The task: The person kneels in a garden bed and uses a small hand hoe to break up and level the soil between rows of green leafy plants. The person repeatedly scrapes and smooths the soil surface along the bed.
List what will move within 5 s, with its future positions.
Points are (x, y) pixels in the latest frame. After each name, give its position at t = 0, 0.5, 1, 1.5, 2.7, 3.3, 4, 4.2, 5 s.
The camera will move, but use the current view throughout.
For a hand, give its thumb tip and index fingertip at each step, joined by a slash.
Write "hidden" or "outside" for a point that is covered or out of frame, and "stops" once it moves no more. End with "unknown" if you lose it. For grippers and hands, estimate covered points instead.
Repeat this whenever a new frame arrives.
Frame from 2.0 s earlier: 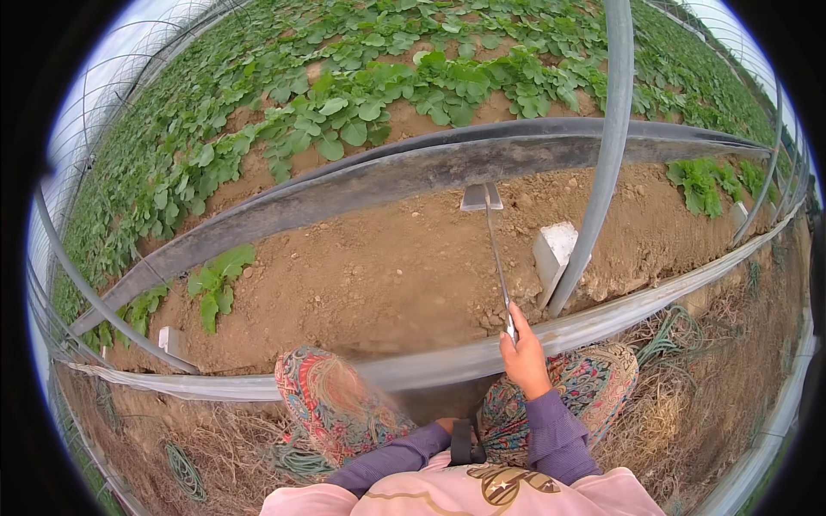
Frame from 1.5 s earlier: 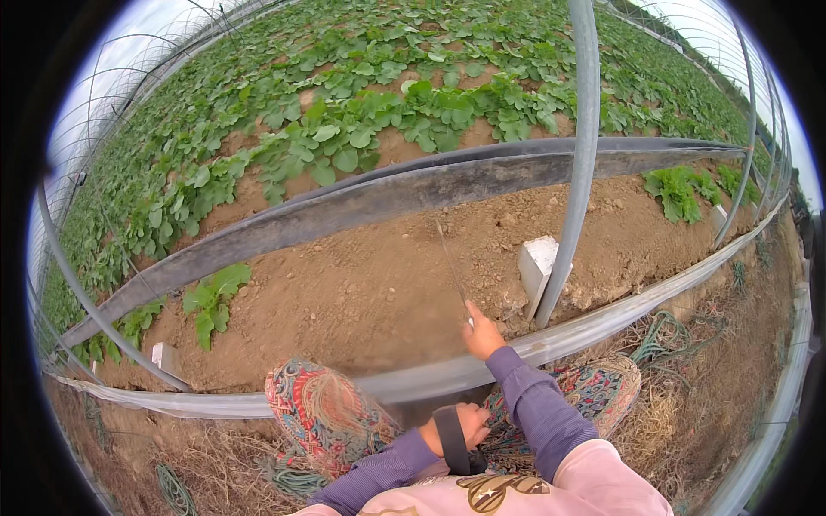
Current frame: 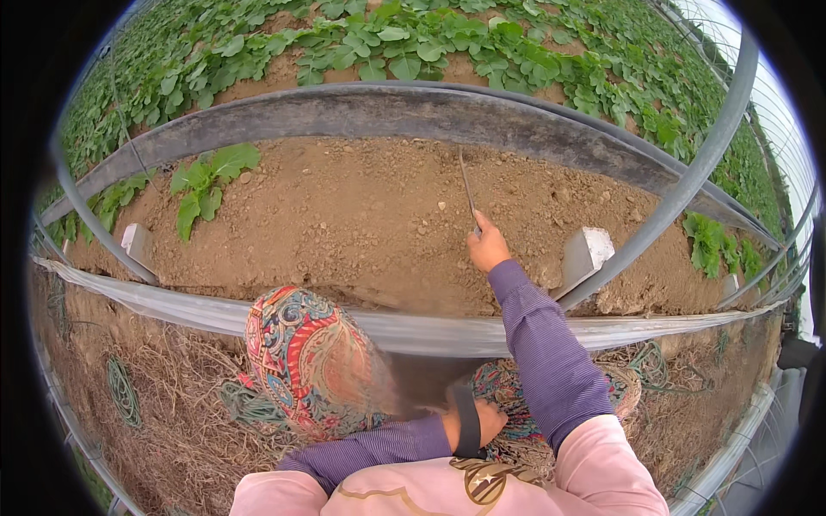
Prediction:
small metal hand hoe: (466, 184) (483, 154) (468, 204) (545, 248) (404, 183) (453, 201) (479, 242) (484, 186) (488, 203)
left hand: (487, 428)/(492, 419) (492, 435)/(496, 427) (488, 440)/(493, 426) (488, 437)/(487, 422) (399, 219)/(384, 201) (433, 261)/(424, 236) (441, 305)/(438, 280) (468, 233)/(459, 212) (453, 268)/(450, 244)
right hand: (473, 229)/(479, 209) (474, 180)/(483, 168) (478, 265)/(483, 239) (531, 313)/(544, 287) (657, 191)/(679, 194) stops

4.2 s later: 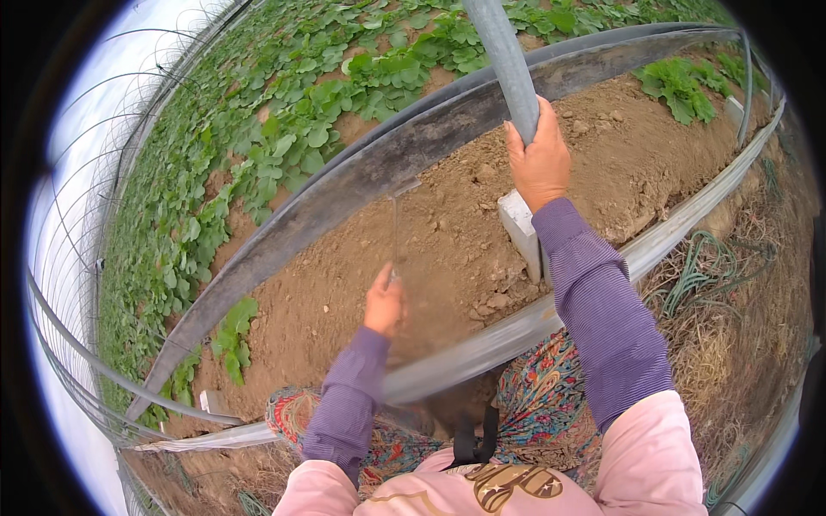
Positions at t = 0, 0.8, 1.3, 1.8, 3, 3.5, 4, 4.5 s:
small metal hand hoe: (394, 235) (399, 250) (425, 258) (440, 226) (457, 215) (423, 240) (297, 273) (315, 320)
left hand: (401, 283)/(392, 267) (398, 321)/(393, 300) (407, 331)/(405, 307) (426, 279)/(427, 261) (440, 268)/(437, 246) (412, 318)/(408, 299) (290, 302)/(291, 288) (316, 381)/(314, 363)
right hand: (507, 125)/(537, 97) (516, 124)/(544, 97) (515, 122)/(545, 96) (509, 125)/(539, 96) (509, 125)/(540, 98) (515, 127)/(545, 99) (521, 119)/(551, 97) (530, 118)/(563, 97)

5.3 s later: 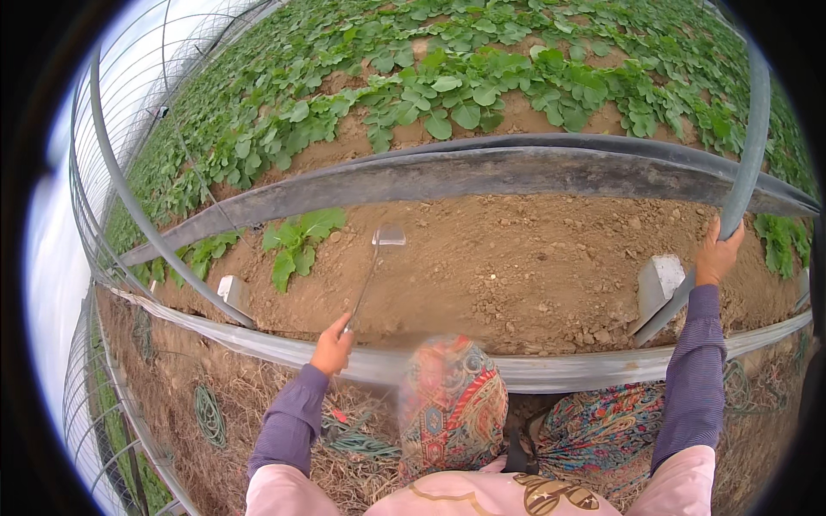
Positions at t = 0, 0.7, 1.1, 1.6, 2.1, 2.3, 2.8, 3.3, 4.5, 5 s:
small metal hand hoe: (366, 281) (338, 290) (342, 302) (345, 256) (376, 248) (406, 273) (409, 285) (425, 228) (454, 217) (454, 251)
left hand: (350, 334)/(349, 317) (324, 345)/(324, 329) (329, 365)/(328, 347) (348, 307)/(345, 291) (374, 292)/(370, 276) (388, 329)/(387, 313) (379, 348)/(382, 327) (416, 268)/(414, 252) (431, 249)/(432, 235) (416, 295)/(421, 278)

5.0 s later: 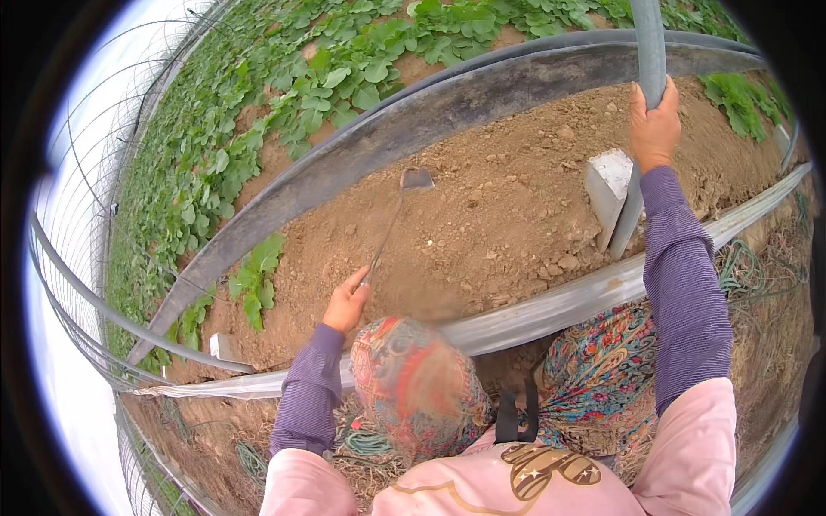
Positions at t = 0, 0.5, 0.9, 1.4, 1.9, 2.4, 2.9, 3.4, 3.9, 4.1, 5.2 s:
small metal hand hoe: (387, 232) (386, 213) (429, 241) (402, 234) (310, 265) (315, 248) (301, 296) (278, 269) (267, 311) (287, 324) (316, 281)
left hand: (366, 287)/(367, 269) (376, 270)/(374, 249) (384, 302)/(390, 281) (364, 309)/(366, 284) (308, 319)/(305, 302) (310, 287)/(309, 274) (306, 343)/(303, 331) (279, 300)/(278, 291) (276, 362)/(272, 349) (292, 376)/(289, 362) (322, 343)/(318, 326)

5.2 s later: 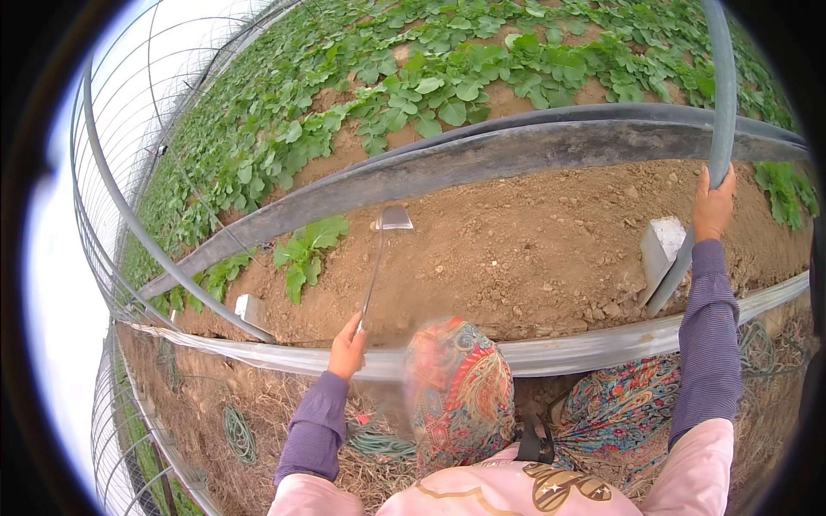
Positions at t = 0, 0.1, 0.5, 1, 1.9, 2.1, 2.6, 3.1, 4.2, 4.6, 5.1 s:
small metal hand hoe: (374, 268) (384, 268) (390, 241) (393, 261) (399, 261) (433, 278) (466, 278) (352, 309) (462, 237) (415, 236) (538, 238)
left hand: (364, 329)/(363, 312) (369, 320)/(369, 305) (379, 283)/(379, 268) (373, 313)/(374, 296) (375, 315)/(376, 297) (389, 336)/(396, 321) (406, 325)/(417, 311) (320, 365)/(322, 349) (432, 279)/(436, 267) (401, 272)/(403, 261) (484, 271)/(491, 257)

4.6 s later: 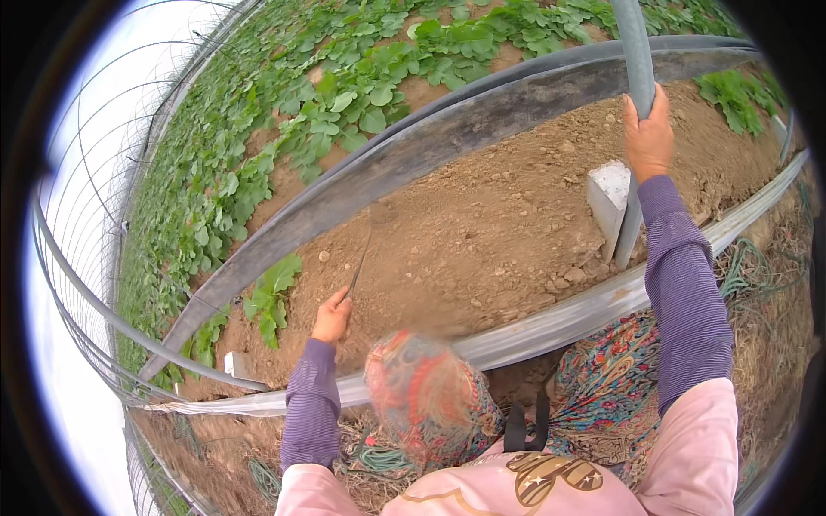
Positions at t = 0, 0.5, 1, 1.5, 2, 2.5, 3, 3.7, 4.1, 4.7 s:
small metal hand hoe: (361, 258) (476, 226) (362, 301) (489, 227) (443, 231) (382, 228) (367, 228) (332, 269) (334, 282) (352, 322)
left hand: (357, 297)/(357, 285) (429, 276)/(435, 259) (332, 364)/(336, 348) (438, 277)/(445, 257) (410, 286)/(414, 267) (378, 267)/(377, 254) (368, 259)/(366, 249) (342, 317)/(339, 304) (333, 327)/(332, 315) (348, 388)/(344, 370)

